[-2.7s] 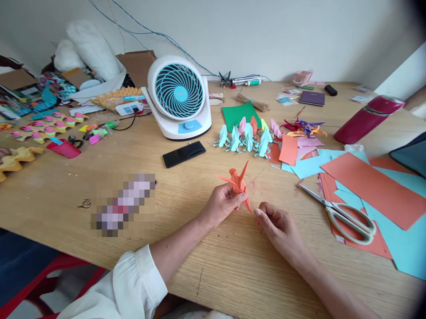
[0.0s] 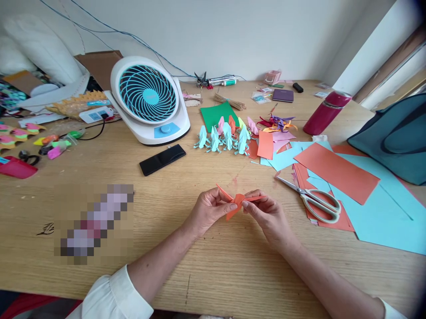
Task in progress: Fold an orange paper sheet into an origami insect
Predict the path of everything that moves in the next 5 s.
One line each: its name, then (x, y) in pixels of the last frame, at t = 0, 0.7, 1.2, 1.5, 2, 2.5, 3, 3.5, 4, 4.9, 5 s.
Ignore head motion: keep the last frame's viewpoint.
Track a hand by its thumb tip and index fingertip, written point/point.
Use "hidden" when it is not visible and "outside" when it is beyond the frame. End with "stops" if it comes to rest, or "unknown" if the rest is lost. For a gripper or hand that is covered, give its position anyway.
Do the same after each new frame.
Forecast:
orange origami insect: (237, 204) (236, 225) (236, 255) (233, 247) (238, 237) (238, 236) (238, 234) stops
left hand: (240, 206)/(232, 204) (239, 224)/(230, 216) (231, 246)/(224, 237) (228, 243)/(227, 223) (233, 266)/(243, 250) (230, 268)/(244, 251) (231, 267)/(245, 250) (236, 260)/(244, 246) (238, 260)/(245, 248) stops
right hand: (242, 202)/(243, 206) (244, 221)/(250, 216) (246, 242)/(248, 245) (247, 237)/(246, 240) (259, 241)/(249, 241) (261, 240)/(248, 242) (257, 241)/(251, 243) (257, 239)/(253, 246) (255, 236)/(252, 242) (247, 229)/(249, 235) (247, 229)/(249, 235)

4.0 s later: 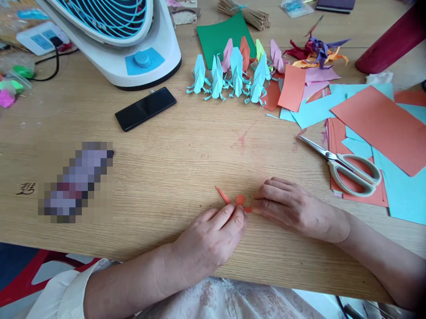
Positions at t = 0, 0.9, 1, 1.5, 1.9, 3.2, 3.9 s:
right hand: (260, 209)/(254, 213) (251, 199)/(253, 206) (250, 198)/(252, 205) (252, 199)/(252, 204) (253, 199)/(256, 204) (257, 188)/(248, 189) (247, 194)/(251, 198)

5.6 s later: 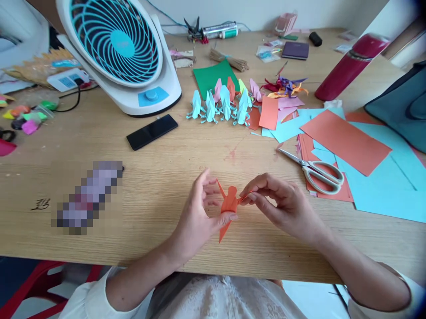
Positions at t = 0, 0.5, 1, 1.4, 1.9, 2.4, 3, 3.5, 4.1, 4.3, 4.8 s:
orange origami insect: (228, 207) (239, 201) (247, 186) (247, 186) (247, 187) (246, 187) (242, 186) (245, 184) (239, 192) (240, 191) (239, 183)
left hand: (236, 212)/(218, 177) (258, 206)/(251, 203) (269, 191)/(255, 195) (266, 191)/(256, 195) (266, 192)/(259, 196) (265, 192)/(256, 196) (256, 188)/(250, 190) (262, 188)/(254, 185) (262, 183)/(254, 189) (260, 184)/(253, 190) (255, 185)/(248, 188)
right hand: (251, 198)/(247, 198) (257, 200)/(256, 200) (274, 189)/(262, 189) (270, 185)/(258, 184) (271, 186)/(260, 185) (268, 190)/(261, 190) (262, 188)/(260, 189) (262, 186)/(261, 189) (264, 190)/(255, 190) (263, 192)/(256, 192) (257, 185)/(257, 184)

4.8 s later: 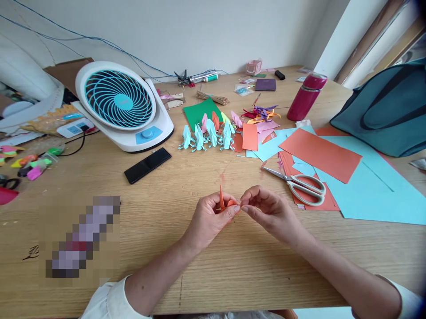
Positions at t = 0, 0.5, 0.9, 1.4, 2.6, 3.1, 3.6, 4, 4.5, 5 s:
orange origami insect: (228, 206) (231, 215) (230, 215) (225, 214) (229, 211) (234, 207) (233, 204) (235, 206) (238, 205) (242, 206)
left hand: (242, 207)/(237, 210) (247, 209)/(240, 209) (244, 207)/(237, 212) (234, 203)/(230, 207) (237, 203)/(235, 199) (231, 199)/(227, 196) (230, 200)/(223, 194) (231, 202)/(223, 199) (232, 202)/(228, 204) (231, 205)/(235, 205)
right hand: (243, 207)/(244, 205) (248, 206)/(253, 206) (245, 204)/(251, 206) (232, 212)/(234, 212) (231, 210)/(237, 216) (231, 209)/(234, 206) (233, 206)/(236, 206) (231, 210)/(237, 206) (231, 210)/(237, 208) (237, 204)/(237, 211)

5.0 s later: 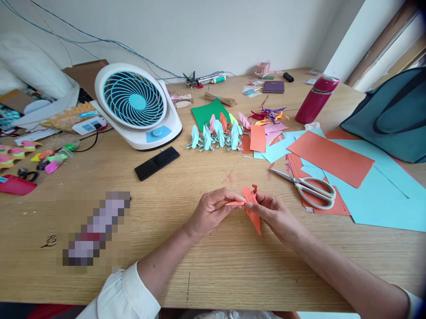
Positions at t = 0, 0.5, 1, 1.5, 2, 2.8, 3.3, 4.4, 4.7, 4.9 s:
left hand: (240, 204)/(244, 204) (240, 213)/(246, 214) (237, 213)/(246, 218) (239, 212)/(244, 213) (242, 203)/(241, 206) (240, 199)/(239, 204) (244, 205)/(243, 205) (235, 200)/(235, 199) (234, 206)/(245, 204) (235, 210)/(246, 208)
right hand: (247, 202)/(245, 210) (245, 206)/(246, 216) (245, 207)/(247, 217) (244, 207)/(249, 216) (245, 205)/(252, 214) (240, 209)/(252, 215) (241, 210)/(253, 217) (240, 209)/(253, 213) (243, 209)/(256, 215) (243, 209)/(255, 216)

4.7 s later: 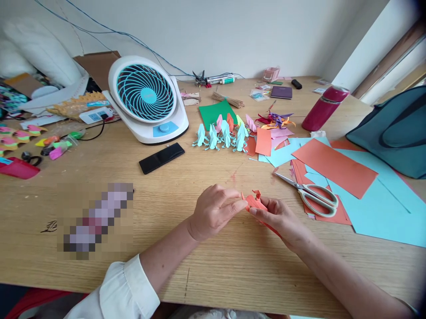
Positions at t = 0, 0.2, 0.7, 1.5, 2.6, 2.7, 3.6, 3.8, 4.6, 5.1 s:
left hand: (239, 206)/(250, 205) (240, 210)/(250, 209) (237, 209)/(247, 210) (238, 208)/(247, 208) (238, 201)/(244, 204) (239, 202)/(243, 205) (244, 204)/(242, 207) (242, 203)/(241, 200) (247, 217)/(250, 218) (247, 209)/(246, 213)
right hand: (247, 209)/(259, 217) (248, 209)/(258, 218) (248, 211)/(258, 218) (249, 212)/(256, 219) (246, 208)/(253, 215) (246, 208)/(256, 216) (245, 207)/(247, 207) (243, 208)/(249, 213) (250, 209)/(260, 219) (248, 208)/(255, 215)

